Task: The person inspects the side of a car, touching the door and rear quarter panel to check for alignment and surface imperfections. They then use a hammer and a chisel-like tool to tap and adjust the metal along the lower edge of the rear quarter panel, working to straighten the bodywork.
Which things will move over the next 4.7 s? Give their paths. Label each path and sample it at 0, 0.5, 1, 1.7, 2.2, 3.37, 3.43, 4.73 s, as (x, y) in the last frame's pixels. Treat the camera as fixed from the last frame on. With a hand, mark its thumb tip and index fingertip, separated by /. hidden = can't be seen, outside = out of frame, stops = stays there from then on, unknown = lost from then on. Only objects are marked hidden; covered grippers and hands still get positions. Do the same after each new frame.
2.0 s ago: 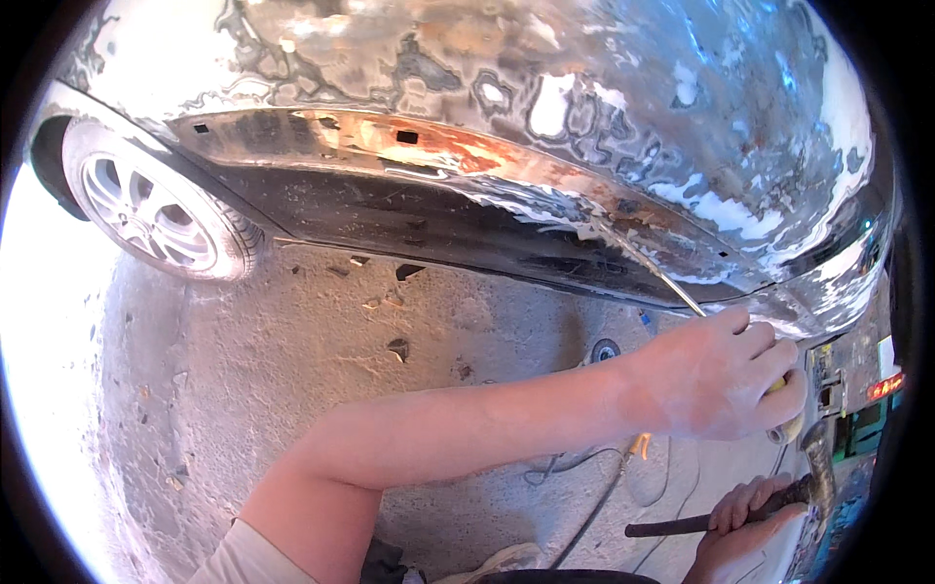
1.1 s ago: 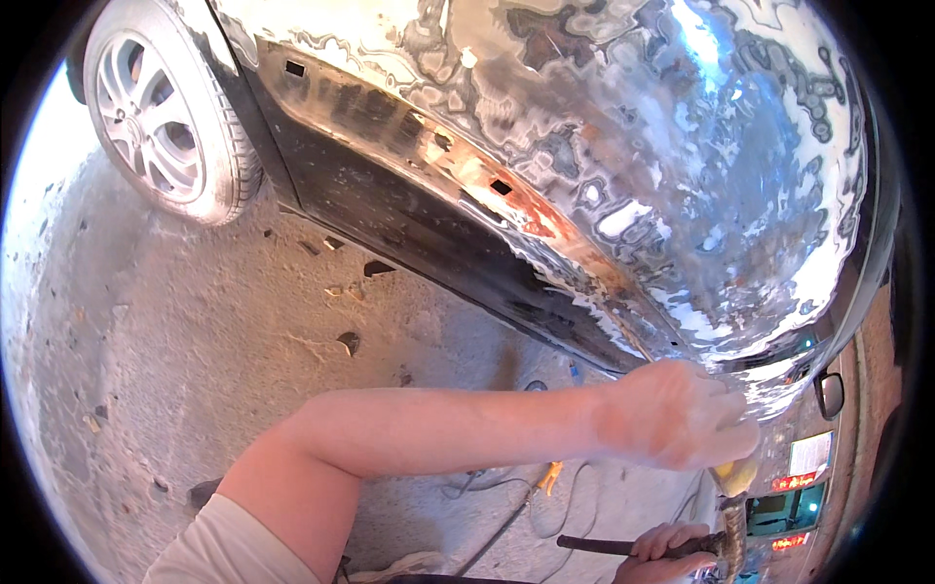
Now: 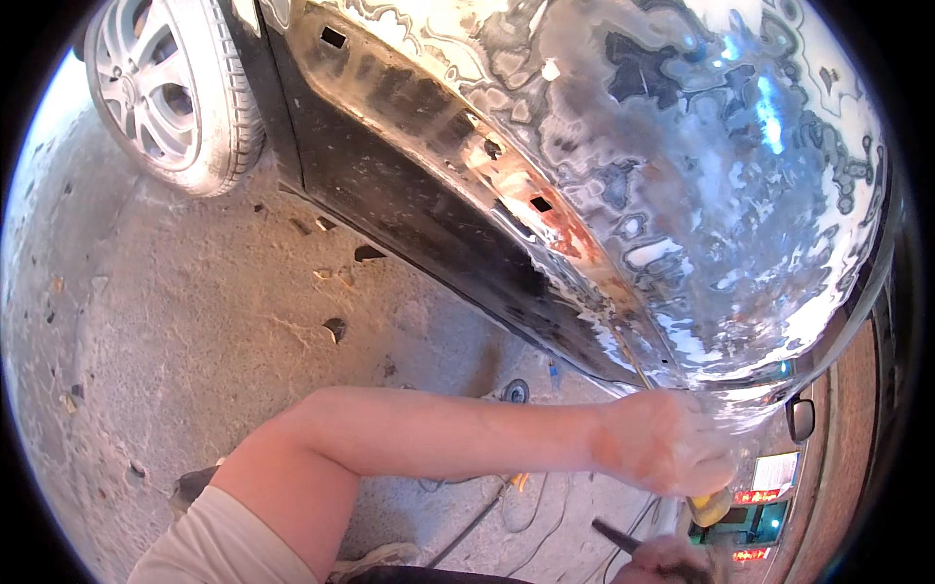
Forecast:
yellow-handled screwdriver: (647, 385) (652, 396) (644, 390) (642, 399) (636, 393) (377, 285) (353, 267) (335, 172)
body hammer with black handle: (672, 564) (663, 570) (656, 573) (648, 571) (653, 564) (605, 514) (601, 513) (576, 452)
left hand: (693, 470)/(697, 457) (682, 484)/(694, 472) (679, 477)/(688, 467) (673, 485)/(684, 474) (664, 478)/(671, 471) (488, 321)/(538, 287) (461, 296)/(519, 265) (357, 178)/(358, 56)
right hand: outside/(678, 564) outside/(677, 570) outside/(685, 570) outside/(689, 567) (654, 548)/(649, 546) (593, 521)/(577, 520) (590, 520)/(572, 521) (560, 483)/(556, 489)

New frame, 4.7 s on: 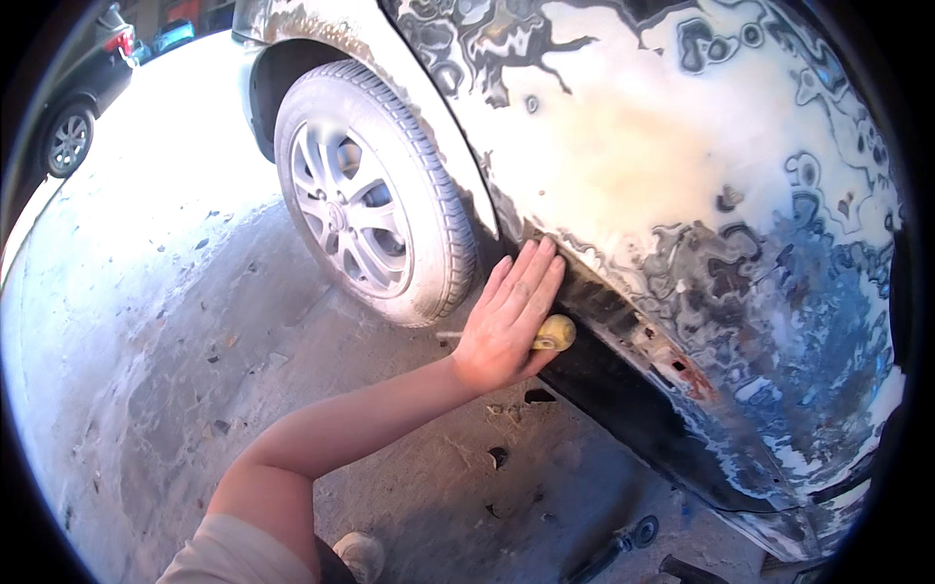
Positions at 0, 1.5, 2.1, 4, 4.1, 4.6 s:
yellow-handled screwdriver: (538, 337) (679, 314) (647, 406) (653, 382) (670, 370) (612, 356)
body hammer with black handle: (687, 571) (647, 561) outside (586, 579) (576, 570) (603, 474)
left hand: (549, 341)/(556, 258) (669, 332)/(687, 202) (626, 416)/(675, 344) (640, 384)/(681, 322) (652, 377)/(694, 308) (612, 358)/(641, 295)
right hand: outside (637, 581)/(644, 572) outside outside outside (600, 515)/(639, 494)

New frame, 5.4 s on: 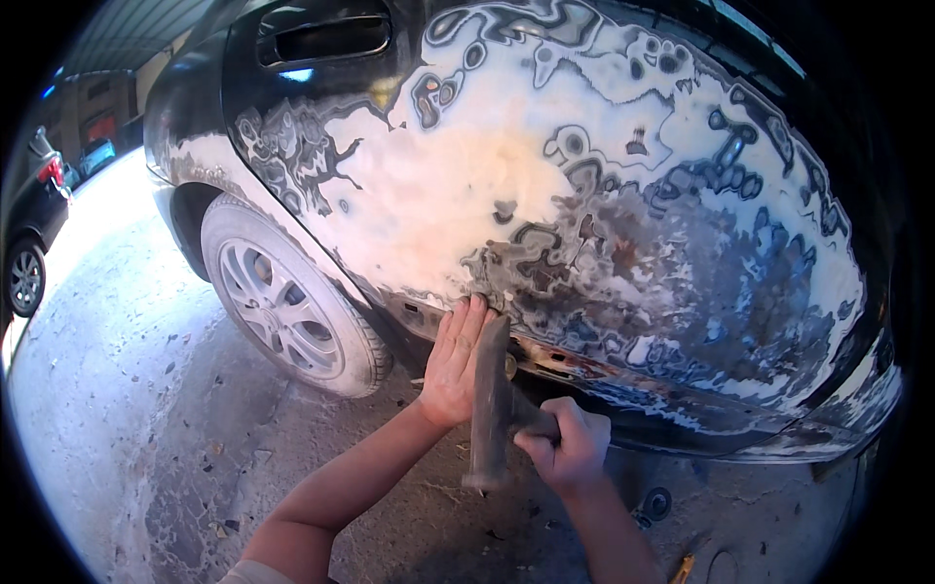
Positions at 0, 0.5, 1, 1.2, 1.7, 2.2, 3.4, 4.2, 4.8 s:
yellow-handled screwdriver: (508, 366) (501, 368) (495, 370) (409, 382) (497, 371) (413, 387) hidden (491, 477) (491, 477)
body hammer with black handle: (514, 413) (519, 376) (511, 437) (510, 390) (508, 453) (517, 403) (531, 523) (510, 562) (512, 569)
left hand: (493, 358)/(488, 311) (504, 369)/(488, 312) (500, 367)/(491, 319) (498, 370)/(486, 316) (501, 368)/(490, 318) (498, 373)/(486, 319) (523, 390)/(495, 310) (597, 353)/(546, 284) (589, 444)/(602, 394)
right hand: (504, 432)/(543, 413) (504, 425)/(547, 411) (499, 453)/(545, 432) (500, 434)/(544, 418) (499, 450)/(548, 431) (506, 428)/(549, 423) (527, 537)/(533, 549) (507, 572)/(525, 572) (505, 578)/outside

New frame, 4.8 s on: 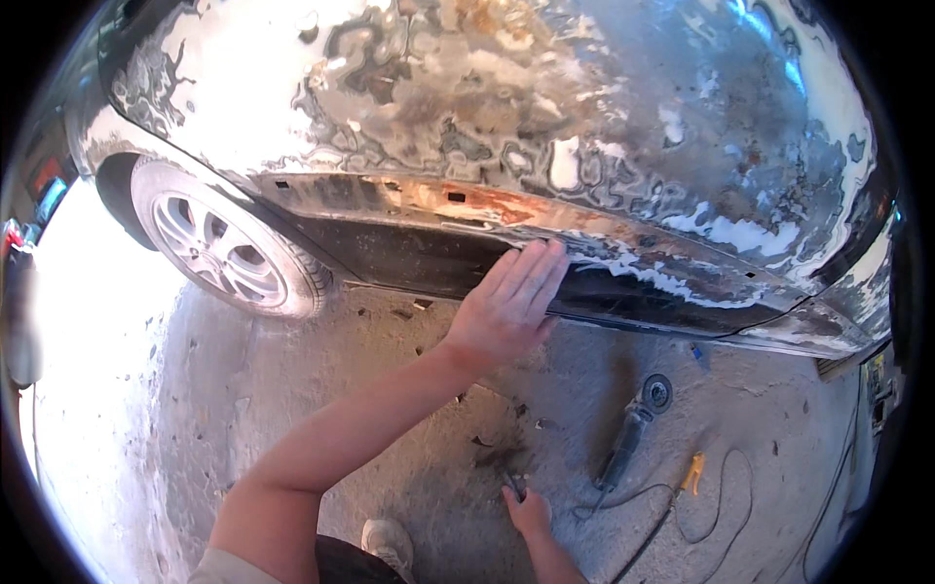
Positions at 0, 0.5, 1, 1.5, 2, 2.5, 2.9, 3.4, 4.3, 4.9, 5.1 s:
left hand: (554, 324)/(555, 258) (483, 306)/(481, 252) (496, 300)/(504, 251) (496, 294)/(483, 243) (499, 308)/(519, 270) (541, 304)/(544, 262) (586, 313)/(590, 247) (607, 260)/(634, 237) (620, 256)/(632, 236) (604, 306)/(601, 291) (585, 294)/(601, 256)

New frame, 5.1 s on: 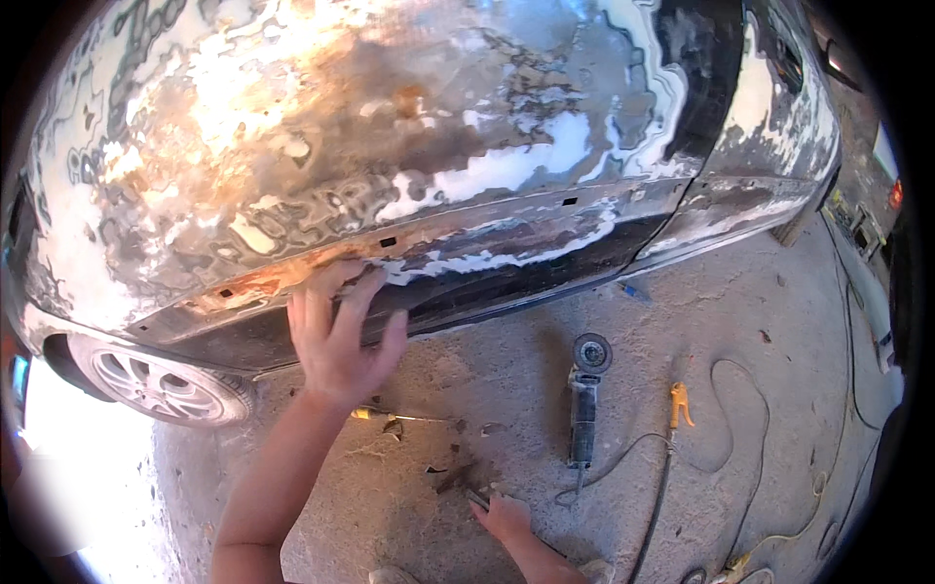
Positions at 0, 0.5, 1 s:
left hand: (393, 313)/(377, 275) (424, 349)/(413, 291) (444, 336)/(439, 267)

